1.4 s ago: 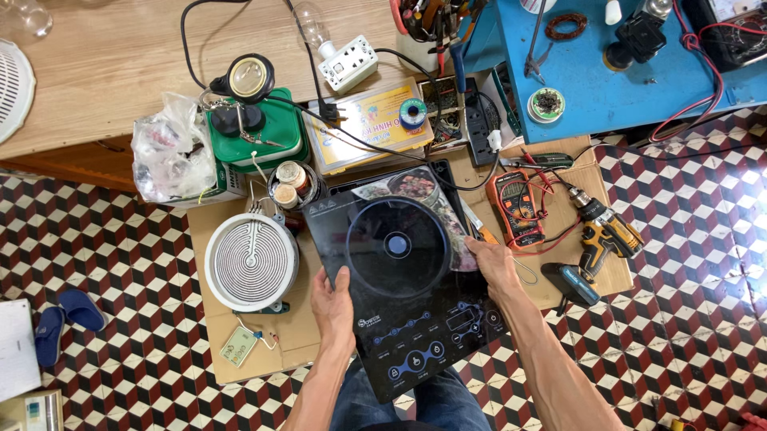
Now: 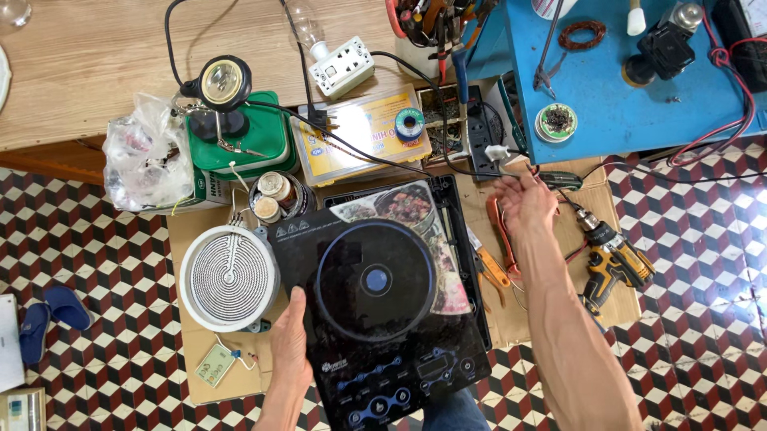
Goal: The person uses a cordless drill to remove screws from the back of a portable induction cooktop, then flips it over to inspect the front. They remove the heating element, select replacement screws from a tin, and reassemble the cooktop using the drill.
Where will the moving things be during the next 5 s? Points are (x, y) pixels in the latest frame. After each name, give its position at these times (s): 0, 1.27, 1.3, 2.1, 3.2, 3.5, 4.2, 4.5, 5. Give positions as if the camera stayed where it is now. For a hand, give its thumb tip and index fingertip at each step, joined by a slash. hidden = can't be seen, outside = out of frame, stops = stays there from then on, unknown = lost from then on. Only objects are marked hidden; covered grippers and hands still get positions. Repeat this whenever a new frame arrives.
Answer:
black induction cooktop: (381, 309) (396, 298) (396, 297) (393, 302) (404, 289) (406, 288) (384, 312) (390, 271) (412, 319)
left hand: (298, 293)/(316, 293) (326, 284)/(324, 276) (324, 285)/(324, 278) (325, 289)/(320, 283) (331, 274)/(331, 271) (346, 310)/(350, 308) (354, 367)/(333, 327) (366, 370)/(335, 320) (415, 396)/(414, 353)
right hand: (526, 176)/(520, 174) (472, 302)/(483, 292) (471, 301)/(483, 292) (472, 307)/(479, 301) (477, 301)/(483, 298) (476, 302)/(475, 303) (444, 310)/(434, 322) (402, 286)/(394, 274) (464, 311)/(437, 304)

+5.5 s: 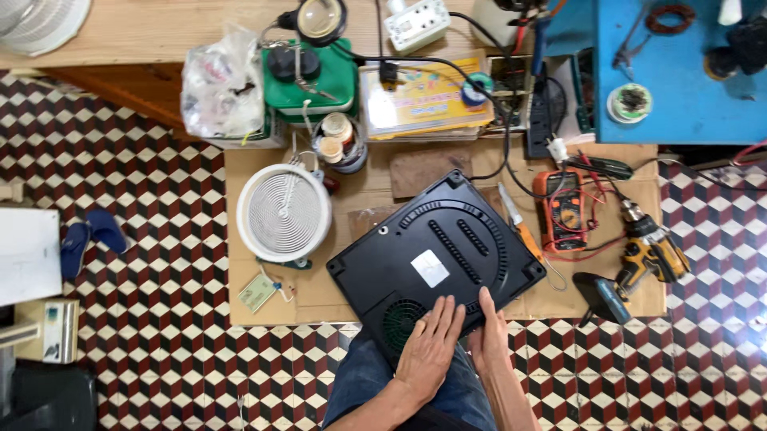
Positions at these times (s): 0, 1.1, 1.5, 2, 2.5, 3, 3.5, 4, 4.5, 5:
black induction cooktop: (436, 263) (449, 258) (449, 259) (434, 255) (420, 261) (421, 261) (412, 264) (416, 272) (448, 253) (448, 253)
round white heating element: (284, 213) (284, 213) (284, 213) (284, 213) (284, 213) (284, 213) (284, 213) (284, 213) (263, 242) (259, 267)
left hand: (442, 354)/(459, 307) (371, 276)/(342, 260) (368, 270)/(347, 254) (361, 278)/(352, 270) (359, 288)/(351, 297) (374, 295)/(356, 306) (371, 303)/(353, 311) (344, 314)/(331, 322) (245, 267)/(243, 261) (257, 300)/(244, 288)
right hand: (488, 292)/(478, 291) (498, 279)/(485, 293) (493, 283)/(480, 296) (485, 274)/(470, 291) (489, 190)/(494, 191) (463, 162)/(481, 157) (486, 194)/(488, 194) (468, 228)/(473, 207) (303, 243)/(317, 228) (310, 268)/(321, 244)

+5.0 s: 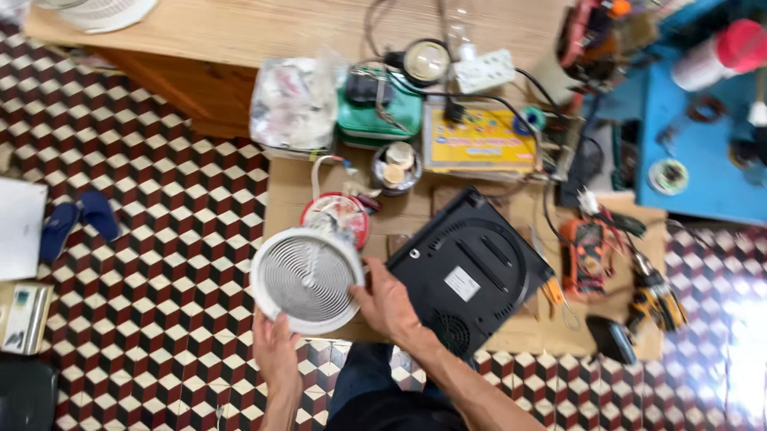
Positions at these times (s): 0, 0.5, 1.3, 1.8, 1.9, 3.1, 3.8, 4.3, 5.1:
round white heating element: (308, 280) (422, 328) outside outside outside outside hidden hidden hidden
round red tin of screws: (336, 223) (336, 223) (336, 223) (336, 223) (336, 223) (336, 223) (336, 223) (318, 210) (322, 214)
red printed tin lid with gold inside: (334, 217) (334, 217) (334, 217) (334, 217) (334, 217) (334, 217) (334, 217) (315, 204) (319, 208)
left hand: (285, 313)/(266, 299) (377, 344)/(365, 325) outside outside outside outside (309, 276)/(295, 263) (292, 196)/(275, 185) (303, 201)/(280, 183)
right hand: (353, 284)/(365, 259) (460, 332)/(465, 307) (404, 425)/(388, 394) outside outside outside/(457, 415) (436, 326)/(434, 309) (338, 203)/(346, 201) (343, 202)/(357, 205)

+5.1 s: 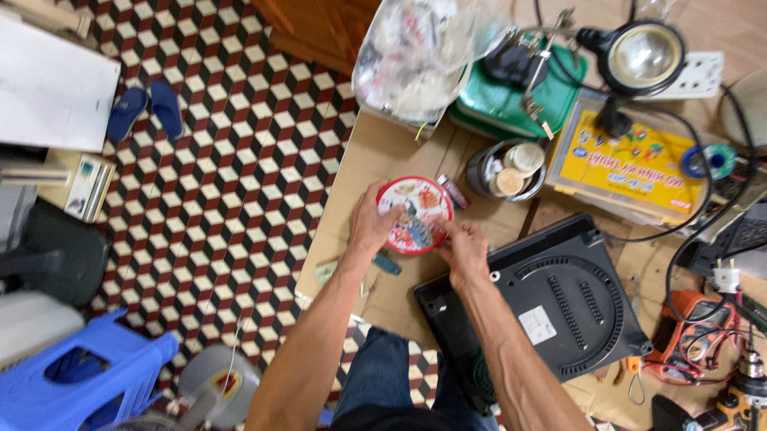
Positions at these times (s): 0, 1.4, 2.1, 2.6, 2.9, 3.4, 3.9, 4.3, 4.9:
round red tin of screws: (413, 218) (420, 238) (413, 226) stops
red printed tin lid with gold inside: (413, 213) (413, 228) (462, 251) (498, 251) stops
left hand: (404, 207)/(386, 179) (396, 183)/(396, 199) (382, 181)/(377, 201) (406, 250)/(404, 233) (406, 257)/(404, 243) (409, 243)/(407, 226) (411, 237)/(415, 223) (415, 247)/(413, 234) (428, 235)/(426, 218)
right hand: (441, 221)/(451, 224) (401, 154)/(411, 173) (437, 236)/(462, 260) (490, 324)/(501, 331) (493, 358)/(502, 359) stops

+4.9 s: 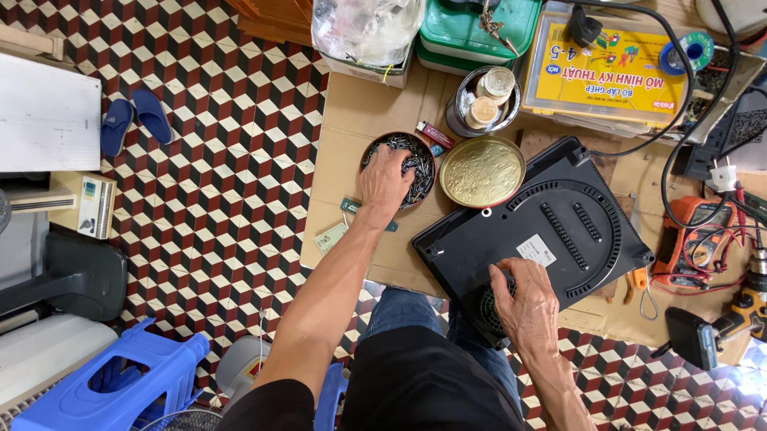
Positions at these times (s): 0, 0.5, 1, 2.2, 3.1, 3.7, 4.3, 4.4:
small screw: hidden hidden hidden hidden hidden (382, 181) (420, 203) (417, 203)
left hand: (414, 171)/(409, 154) (404, 167)/(398, 163) (403, 188)/(401, 177) (400, 190)/(394, 175) (394, 178)/(390, 175) (396, 178)/(395, 179) (406, 197)/(414, 199) (407, 199)/(415, 200)
right hand: (493, 271)/(501, 268) (493, 271)/(500, 268) (491, 270)/(498, 268) (490, 270)/(497, 266) (491, 271)/(499, 268) (487, 268)/(494, 262) (434, 215)/(436, 192) (426, 211)/(426, 188)

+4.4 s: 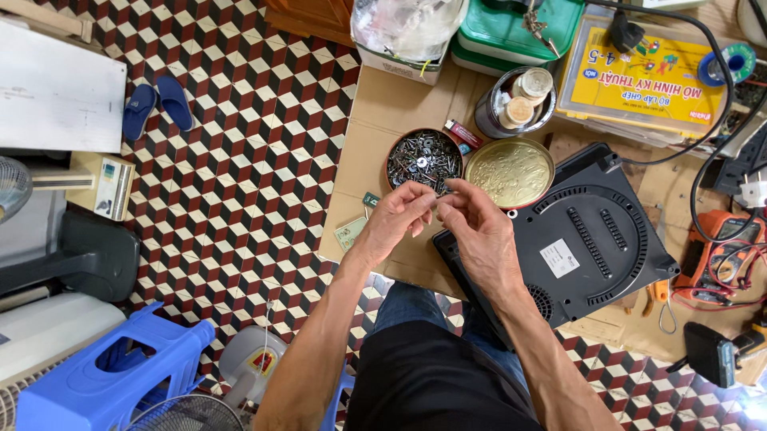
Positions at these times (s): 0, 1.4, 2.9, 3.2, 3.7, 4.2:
yellow and black cordless drill: (738, 344) outside (581, 428) (517, 384) (444, 335) (405, 307)
small screw: (436, 200) hidden (449, 279) (442, 260) (431, 233) hidden
left hand: (426, 196)/(433, 198) (589, 311)/(580, 296) (435, 274)/(448, 273) (434, 256)/(442, 257) (431, 236)/(442, 228) (431, 237)/(440, 228)
right hand: (445, 208)/(446, 185) (755, 318)/(759, 319) (579, 379)/(587, 342) (562, 373)/(558, 320) (491, 335)/(499, 324) (468, 314)/(478, 296)

